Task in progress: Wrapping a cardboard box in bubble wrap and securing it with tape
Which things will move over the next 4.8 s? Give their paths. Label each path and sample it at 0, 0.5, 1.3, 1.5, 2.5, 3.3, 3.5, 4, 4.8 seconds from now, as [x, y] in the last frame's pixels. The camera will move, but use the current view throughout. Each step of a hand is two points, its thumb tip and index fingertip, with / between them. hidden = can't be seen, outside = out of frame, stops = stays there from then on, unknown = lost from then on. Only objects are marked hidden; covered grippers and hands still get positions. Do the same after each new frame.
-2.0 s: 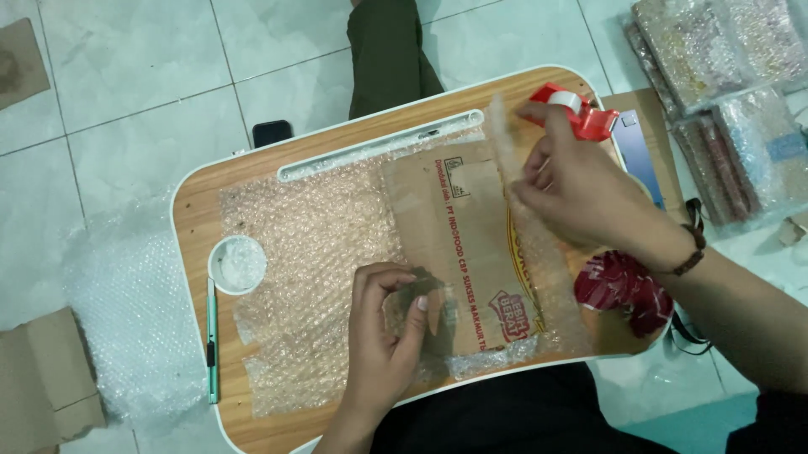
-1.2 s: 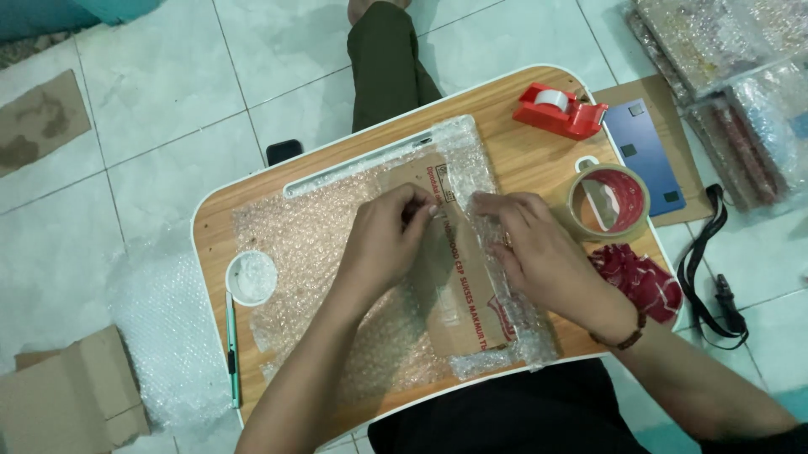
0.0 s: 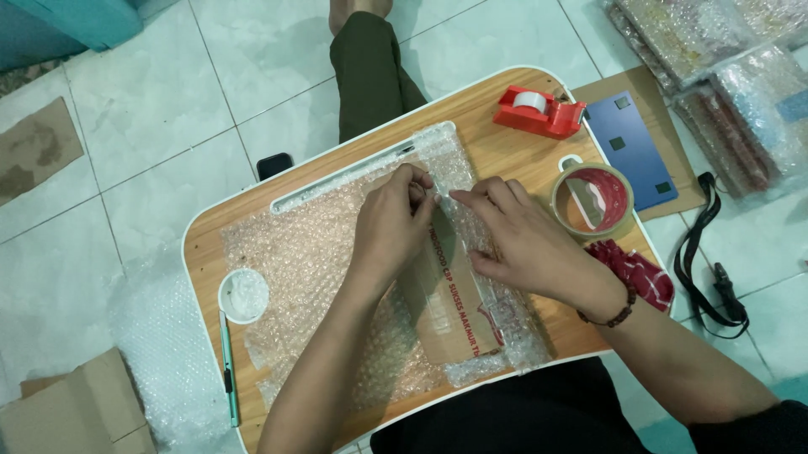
green utility knife: [229, 370] [229, 370] [229, 370] [229, 370] [229, 370] [229, 370] [229, 370] [225, 362] [221, 352]
left hand: [438, 200]/[430, 190] [437, 198]/[431, 191] [441, 203]/[426, 187] [438, 203]/[428, 189] [438, 201]/[410, 192] [437, 206]/[410, 191] [432, 213]/[416, 197] [375, 298]/[368, 289] [253, 376]/[233, 356]
right hand: [476, 257]/[459, 204] [476, 258]/[454, 208] [472, 257]/[462, 211] [465, 254]/[464, 212] [465, 252]/[465, 212] [497, 244]/[520, 186] [662, 175]/[790, 98] [563, 228]/[559, 199] [542, 323]/[546, 305]

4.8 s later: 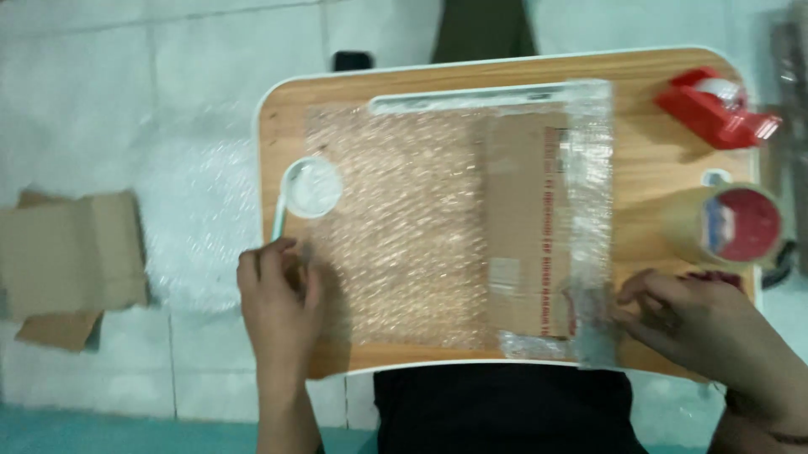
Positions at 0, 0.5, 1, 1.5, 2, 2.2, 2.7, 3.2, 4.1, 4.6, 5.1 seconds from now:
bubble wrap sheet: [457, 227] [459, 227] [451, 222] [442, 215] stops
red tape dispenser: [715, 110] [715, 110] [715, 110] [715, 110] [715, 110] [715, 110] [715, 110] [520, 234] [410, 262] stops
green utility knife: [278, 233] [275, 249] [280, 228] [277, 247] stops
left hand: [308, 269]/[294, 241] [270, 265]/[261, 251] [332, 253]/[319, 235] [546, 327]/[546, 279] [558, 322]/[550, 275] [567, 317]/[580, 272] [568, 308]/[568, 254] [485, 299]/[432, 221] [388, 288]/[379, 252] [388, 289]/[379, 253] [386, 285]/[372, 253]
right hand: [616, 322]/[627, 306] [611, 301]/[615, 283] [621, 320]/[625, 305] [579, 361]/[595, 337] [587, 364]/[593, 358] [585, 365]/[592, 358] [754, 165]/outside [560, 264]/[564, 209] [401, 258]/[441, 252] [439, 249]/[462, 252] [442, 253]/[463, 257]

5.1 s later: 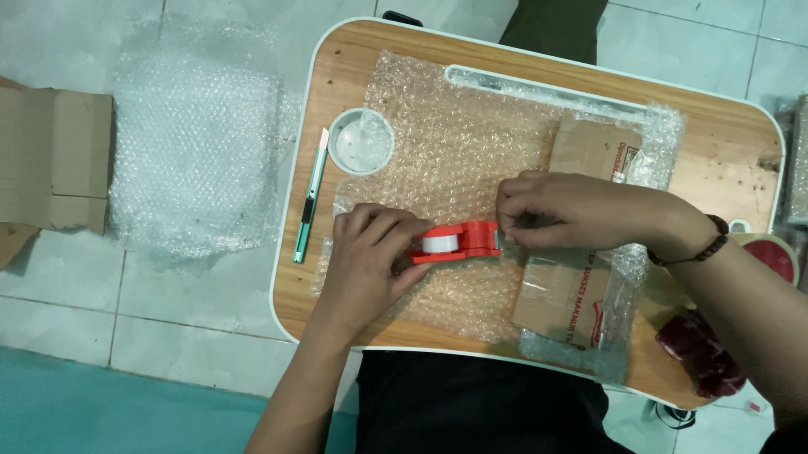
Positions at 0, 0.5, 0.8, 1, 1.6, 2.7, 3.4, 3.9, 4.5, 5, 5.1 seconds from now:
flat cardboard box with red print: [576, 246] [576, 246] [576, 246] [576, 246] [576, 246] [576, 246] [576, 246] [576, 246] [602, 228] stops
red tape dispenser: [453, 243] [452, 242] [452, 241] [451, 242] [452, 241] [753, 158] stops
left hand: [435, 262]/[430, 225] [431, 264]/[433, 228] [431, 264]/[433, 227] [432, 264]/[434, 227] [435, 263]/[428, 218] [478, 274]/[472, 249] [655, 366]/[646, 350] [665, 379]/[662, 372] [657, 327]/[652, 301] [661, 340]/[655, 306] [656, 342]/[652, 308]
right hand: [505, 240]/[520, 250] [503, 242]/[512, 237] [502, 238]/[510, 229] [496, 235]/[499, 225] [471, 256]/[456, 203] [793, 250]/[791, 259] [633, 371]/[623, 357] [620, 363]/[618, 333] [635, 334]/[653, 299] [644, 331]/[658, 317] [642, 332]/[657, 319]

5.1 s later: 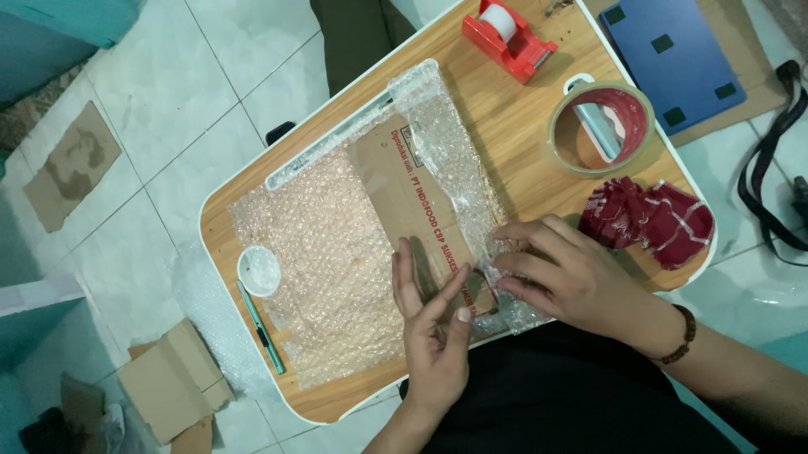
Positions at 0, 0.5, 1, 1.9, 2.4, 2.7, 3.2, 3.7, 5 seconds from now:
left hand: [467, 307]/[468, 269] [472, 306]/[468, 264] [475, 310]/[463, 266] [471, 313]/[457, 269] [466, 317]/[452, 273] [460, 317]/[437, 273] [464, 319]/[434, 271] [436, 329]/[410, 287] [256, 336]/[242, 296]
right hand: [499, 282]/[500, 264] [498, 284]/[488, 261] [499, 283]/[486, 259] [486, 308]/[470, 261] [489, 308]/[466, 263] [482, 305]/[464, 265] [483, 307]/[461, 268] [476, 320]/[460, 268] [473, 270]/[449, 223]

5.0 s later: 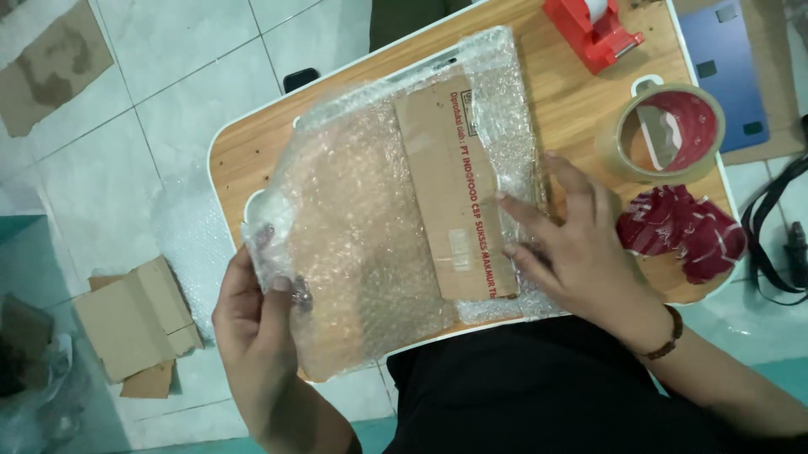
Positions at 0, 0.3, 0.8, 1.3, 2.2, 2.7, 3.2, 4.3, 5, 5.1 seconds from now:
bubble wrap sheet: [404, 214] [405, 207] [515, 184] [497, 192] [428, 200] [431, 196] [427, 202] stops
flat cardboard box with red print: [457, 189] [459, 191] [473, 186] [457, 193] [430, 225] [435, 230] stops
left hand: [280, 276]/[268, 233] [423, 265]/[366, 167] [563, 264]/[562, 180] [394, 109]/[370, 23] [320, 186]/[295, 200] [311, 182]/[290, 203] [313, 191]/[302, 169] [313, 184]/[307, 190] [317, 185]/[300, 199] [323, 191]/[304, 197]
right hand: [507, 249]/[496, 196] [501, 251]/[491, 205] [540, 221]/[543, 216] [574, 159]/[567, 162] [519, 167]/[517, 147] [515, 130]/[519, 119] [500, 134]/[499, 125] [501, 171]/[531, 104] [492, 170]/[517, 100] [492, 170]/[517, 100]

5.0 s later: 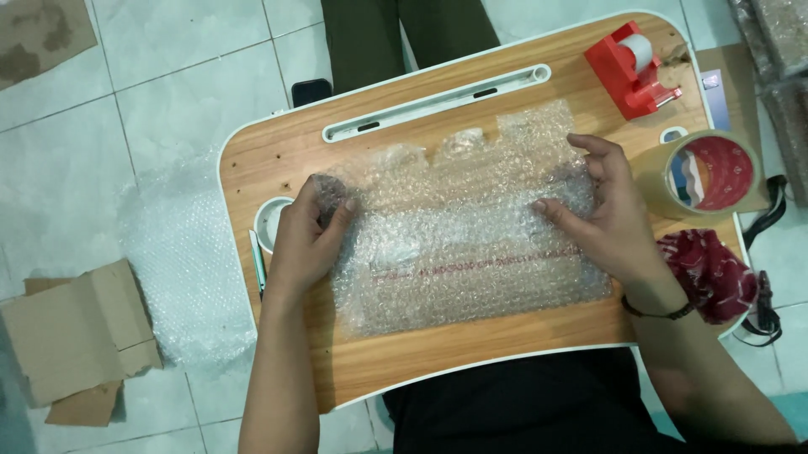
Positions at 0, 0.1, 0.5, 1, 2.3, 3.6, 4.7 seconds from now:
bubble wrap sheet: [465, 227] [465, 227] [461, 225] [463, 230] [512, 195] [384, 232] [404, 223]
flat cardboard box with red print: [472, 262] [472, 262] [470, 262] [464, 268] [475, 192] [459, 191] [470, 201]
left hand: [352, 202]/[331, 215] [357, 209]/[335, 213] [351, 200]/[335, 207] [352, 195]/[333, 205] [447, 257]/[414, 189] [275, 295]/[226, 258] [480, 261]/[422, 207]
right hand: [539, 204]/[570, 140] [539, 204]/[570, 140] [539, 200]/[574, 143] [539, 205]/[566, 149] [575, 252]/[601, 215] [446, 273]/[470, 169] [563, 270]/[563, 233]

